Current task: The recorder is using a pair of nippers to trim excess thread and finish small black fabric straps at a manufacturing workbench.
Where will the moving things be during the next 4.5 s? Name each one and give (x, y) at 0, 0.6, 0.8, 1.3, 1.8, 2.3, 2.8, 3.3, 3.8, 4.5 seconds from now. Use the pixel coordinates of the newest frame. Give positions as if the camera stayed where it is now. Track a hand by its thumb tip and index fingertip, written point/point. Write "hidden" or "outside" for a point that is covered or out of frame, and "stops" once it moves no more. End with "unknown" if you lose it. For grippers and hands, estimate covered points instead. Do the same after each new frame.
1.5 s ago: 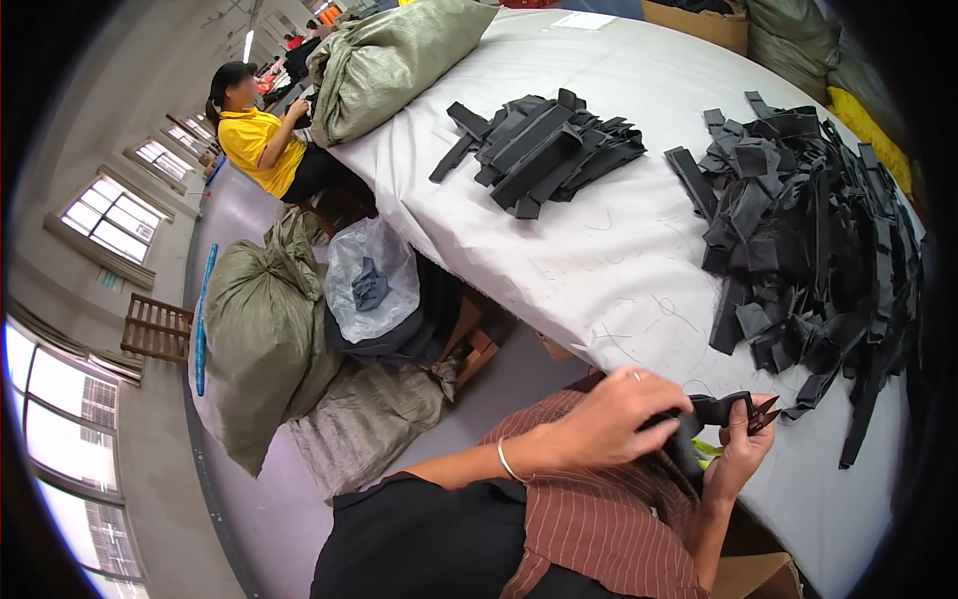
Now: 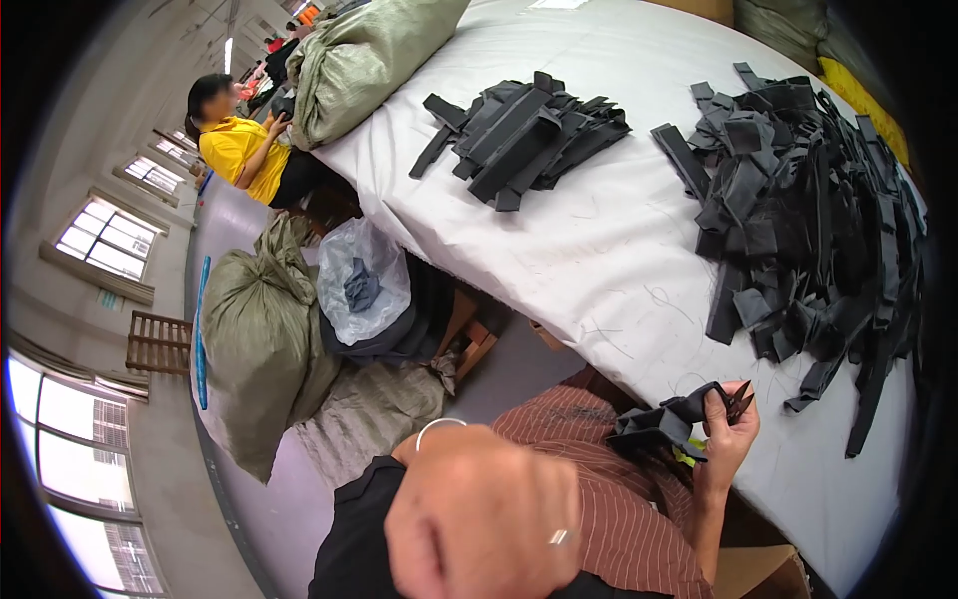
thread nippers with neon yellow ribbon: (735, 403) (758, 371) (759, 374) (750, 375) (749, 381) (745, 377) (764, 393) (706, 409) (734, 403) (731, 369)
black fabric strap: (668, 422) (690, 390) (691, 390) (680, 397) (678, 401) (681, 394) (696, 404) (692, 350) (690, 363) (686, 362)
left hand: outside (677, 375)/(682, 375) (668, 386)/(672, 388) (676, 388)/(658, 394) (683, 379)/(658, 416) (668, 393)/(633, 409) (675, 415)/(652, 427) (681, 333)/(693, 342) (693, 340)/(675, 366) (688, 331)/(668, 363)
right hand: (708, 390)/(713, 401) (726, 355)/(729, 359) (728, 357)/(728, 361) (712, 361)/(715, 366) (708, 367)/(718, 370) (707, 364)/(715, 368) (718, 375)/(731, 379) (705, 393)/(708, 370) (715, 388)/(721, 369) (727, 377)/(742, 361)

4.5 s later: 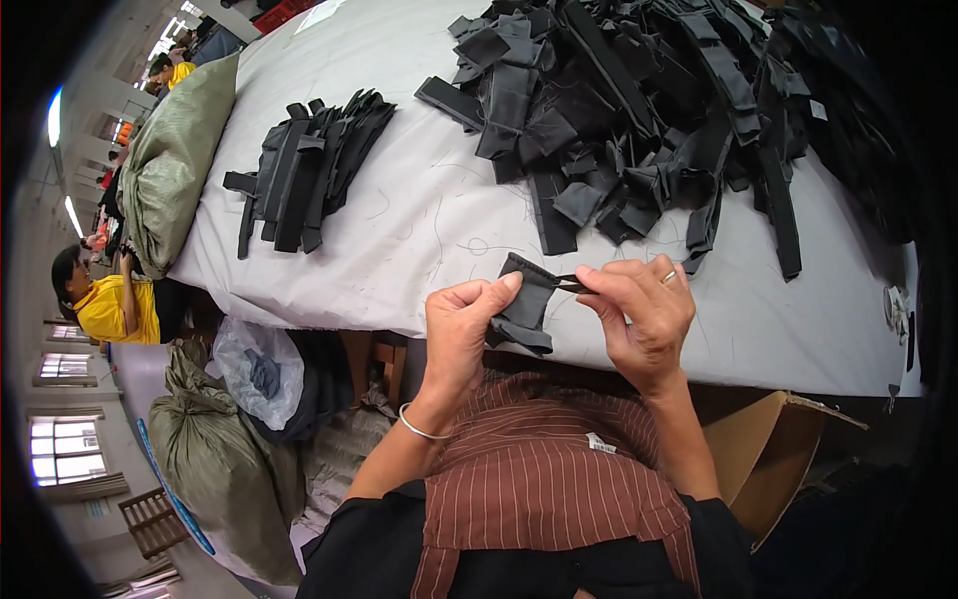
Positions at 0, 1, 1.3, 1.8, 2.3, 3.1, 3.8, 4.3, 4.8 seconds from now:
thread nippers with neon yellow ribbon: (578, 285) (590, 296) (567, 306) (591, 284) (553, 343) (582, 295) (557, 305) (562, 306) (570, 303)
black fabric strap: (525, 302) (511, 273) (513, 273) (524, 276) (525, 284) (528, 289) (541, 299) (545, 305) (547, 308)
left hand: (511, 272)/(506, 314) (509, 303)/(511, 294) (511, 304)/(515, 292) (523, 317)/(525, 303) (504, 298)/(513, 288) (528, 316)/(530, 296) (536, 330)/(542, 311) (535, 335)/(544, 312) (537, 340)/(546, 319)
right hand: (581, 294)/(583, 272) (582, 304)/(582, 283) (559, 311)/(564, 299) (559, 295)/(560, 279) (548, 338)/(543, 329) (567, 303)/(573, 285) (556, 313)/(558, 291) (562, 313)/(565, 298) (561, 312)/(565, 299)

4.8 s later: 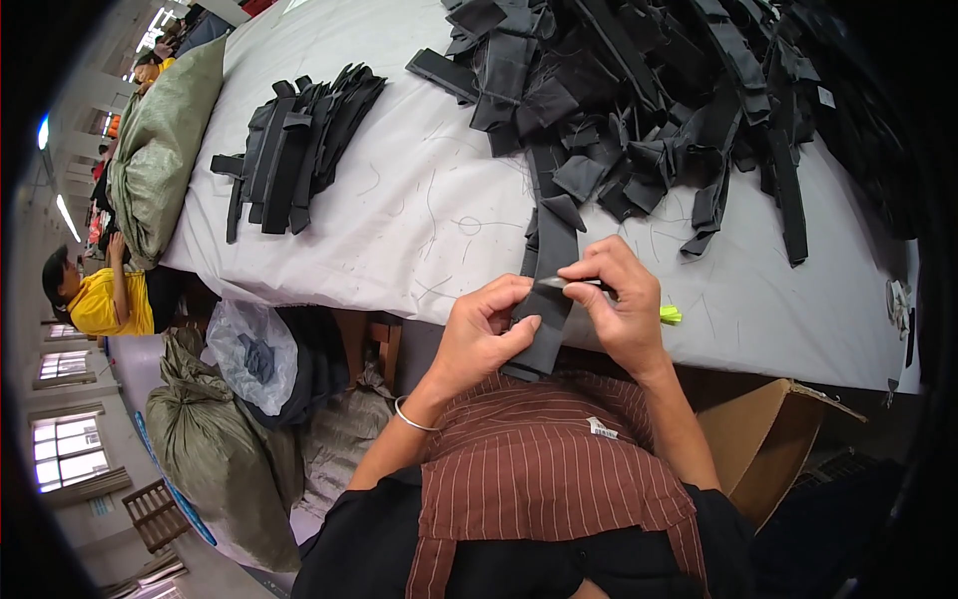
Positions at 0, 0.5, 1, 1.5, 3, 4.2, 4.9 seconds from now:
thread nippers with neon yellow ribbon: (572, 283) (614, 255) (596, 264) (609, 273) (571, 296) (572, 301) hidden
black fabric strap: (548, 288) (571, 273) (541, 284) (545, 299) (523, 292) (522, 294) (518, 299)
left hand: (537, 322)/(546, 300) (543, 297)/(524, 234) (551, 274)/(531, 233) (550, 287)/(536, 243) (534, 275)/(529, 243) (530, 281)/(528, 248) (520, 291)/(518, 249)
right hand: (562, 292)/(567, 279) (570, 275)/(589, 227) (556, 284)/(556, 248) (580, 276)/(580, 248) (573, 300)/(584, 290) (579, 299)/(583, 295) (548, 308)/(558, 303)

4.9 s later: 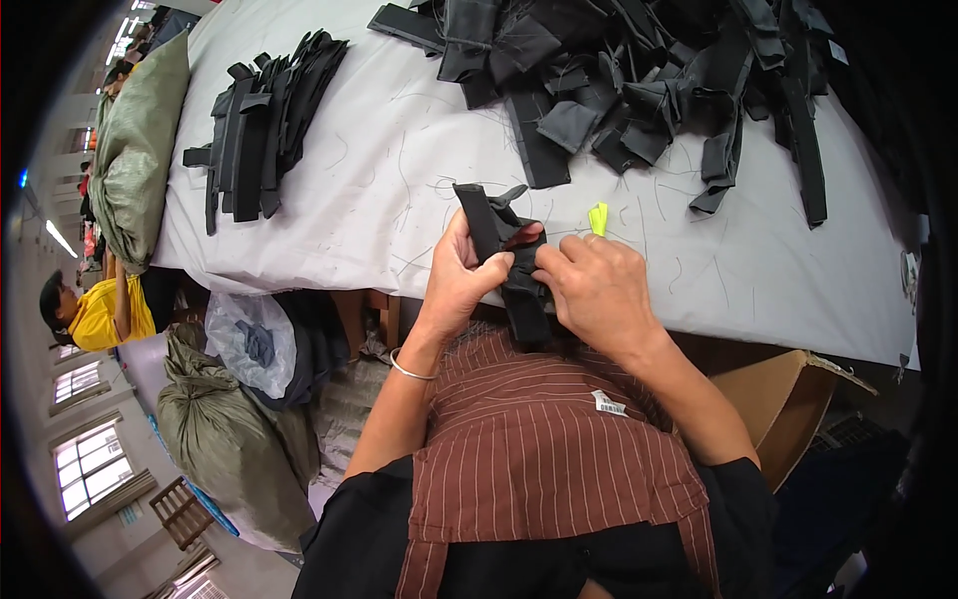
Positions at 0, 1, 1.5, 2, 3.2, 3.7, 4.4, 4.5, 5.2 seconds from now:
thread nippers with neon yellow ribbon: hidden (546, 276) hidden hidden (563, 237) (502, 272) (529, 257) (531, 257) (536, 253)
black fabric strap: (507, 267) (503, 270) (497, 266) (495, 263) (408, 272) (420, 243) (443, 236) stops
left hand: (508, 258)/(504, 210) (507, 274)/(507, 219) (508, 269)/(504, 219) (506, 269)/(505, 217) (414, 276)/(418, 209) (442, 261)/(417, 198) (459, 261)/(442, 198) stops
right hand: (541, 274)/(553, 268) (552, 287)/(560, 278) (551, 279)/(547, 274) (543, 281)/(544, 278) (575, 257)/(567, 223) (532, 280)/(498, 251) (527, 276)/(486, 262) (534, 277)/(486, 259) (539, 274)/(498, 258)

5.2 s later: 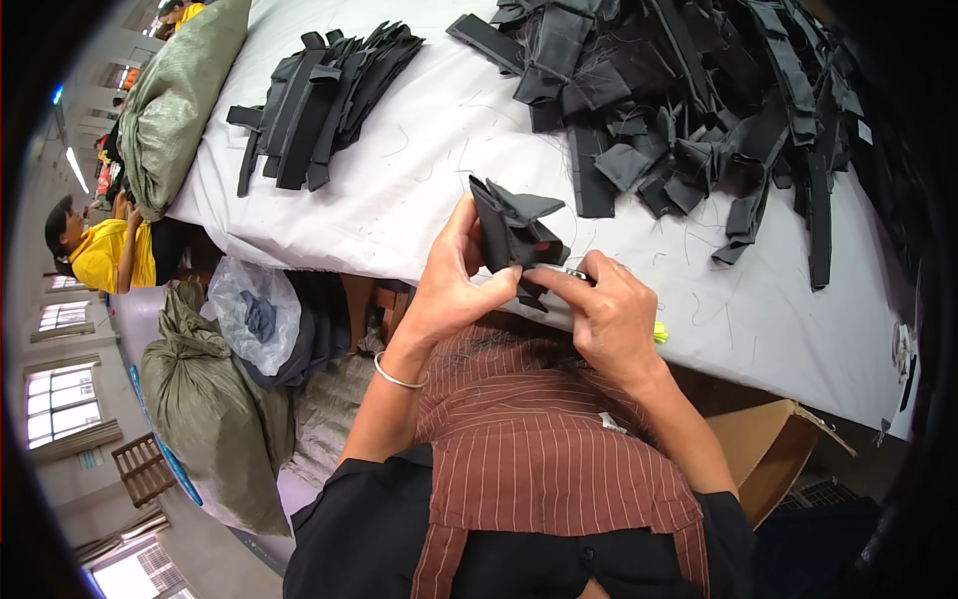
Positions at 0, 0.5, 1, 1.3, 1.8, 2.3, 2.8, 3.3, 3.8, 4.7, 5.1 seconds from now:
thread nippers with neon yellow ribbon: (575, 276) (599, 280) (594, 278) (663, 255) (760, 278) (760, 268) (640, 322) (616, 230) (584, 273) (667, 245) (640, 252)
black fabric strap: (513, 240) (394, 194) (290, 115) (307, 128) stops
black fabric strap: (745, 214) (745, 214) (745, 214) (745, 214) (776, 217) (741, 239) (553, 257) (534, 271) (531, 278) (457, 164) (451, 149)
left hand: (516, 270)/(509, 207) (406, 168)/(369, 121) (330, 109)/(298, 91) (488, 172)/(484, 132) (609, 386)/(629, 384) (612, 304)/(628, 297) (584, 245)/(574, 215) (561, 272)/(544, 223) (498, 233)/(564, 238) (441, 191)/(516, 178) (461, 191)/(475, 170)
right hand: (573, 295)/(540, 274) (613, 289)/(590, 263) (611, 290)/(599, 260) (659, 268)/(657, 240) (745, 253)/(770, 235) (734, 260)/(739, 250) (609, 329)/(629, 288) (620, 235)/(621, 221) (577, 282)/(581, 261) (621, 244)/(615, 245) (610, 250)/(602, 247)

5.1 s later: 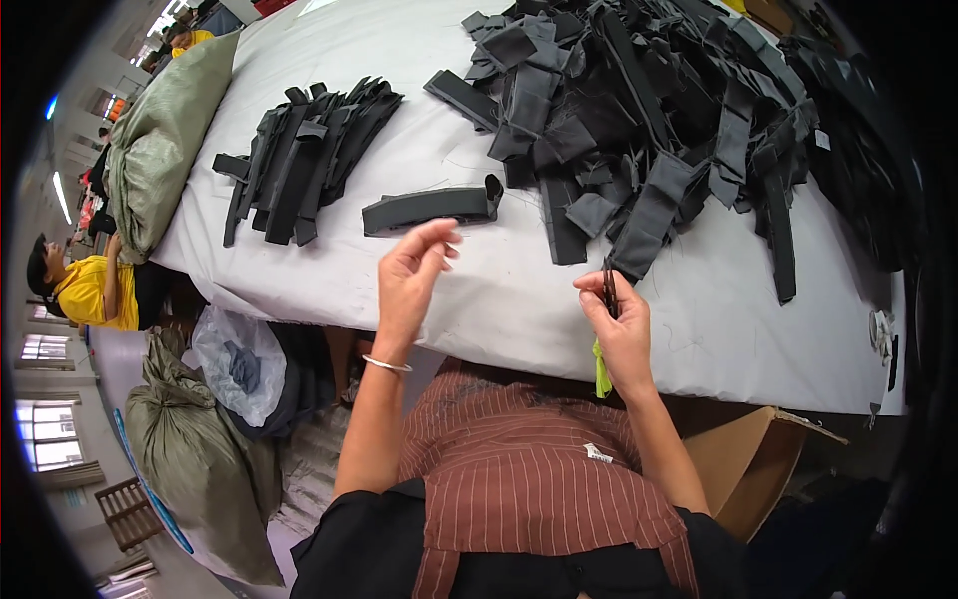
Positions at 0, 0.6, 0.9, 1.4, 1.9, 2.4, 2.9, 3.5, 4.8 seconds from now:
thread nippers with neon yellow ribbon: (609, 291) (503, 188) (547, 229) (585, 291) (518, 312) (571, 278) stops
black fabric strap: (431, 207) (438, 204) (455, 230) (483, 242) (500, 257) (509, 268) stops
left hand: (442, 246)/(454, 226) (473, 247)/(482, 233) (480, 257)/(483, 228) (513, 272)/(507, 223) (525, 289)/(523, 245) (521, 302)/(536, 256) (520, 304)/(535, 253) (513, 296)/(531, 258) (512, 289)/(526, 262)
right hand: (582, 292)/(575, 290) (498, 200)/(498, 171) (513, 239)/(511, 229) (554, 307)/(565, 274) (525, 318)/(530, 304) (563, 283)/(572, 272) (565, 286)/(569, 274) (563, 281)/(569, 273) (556, 294)/(558, 267)

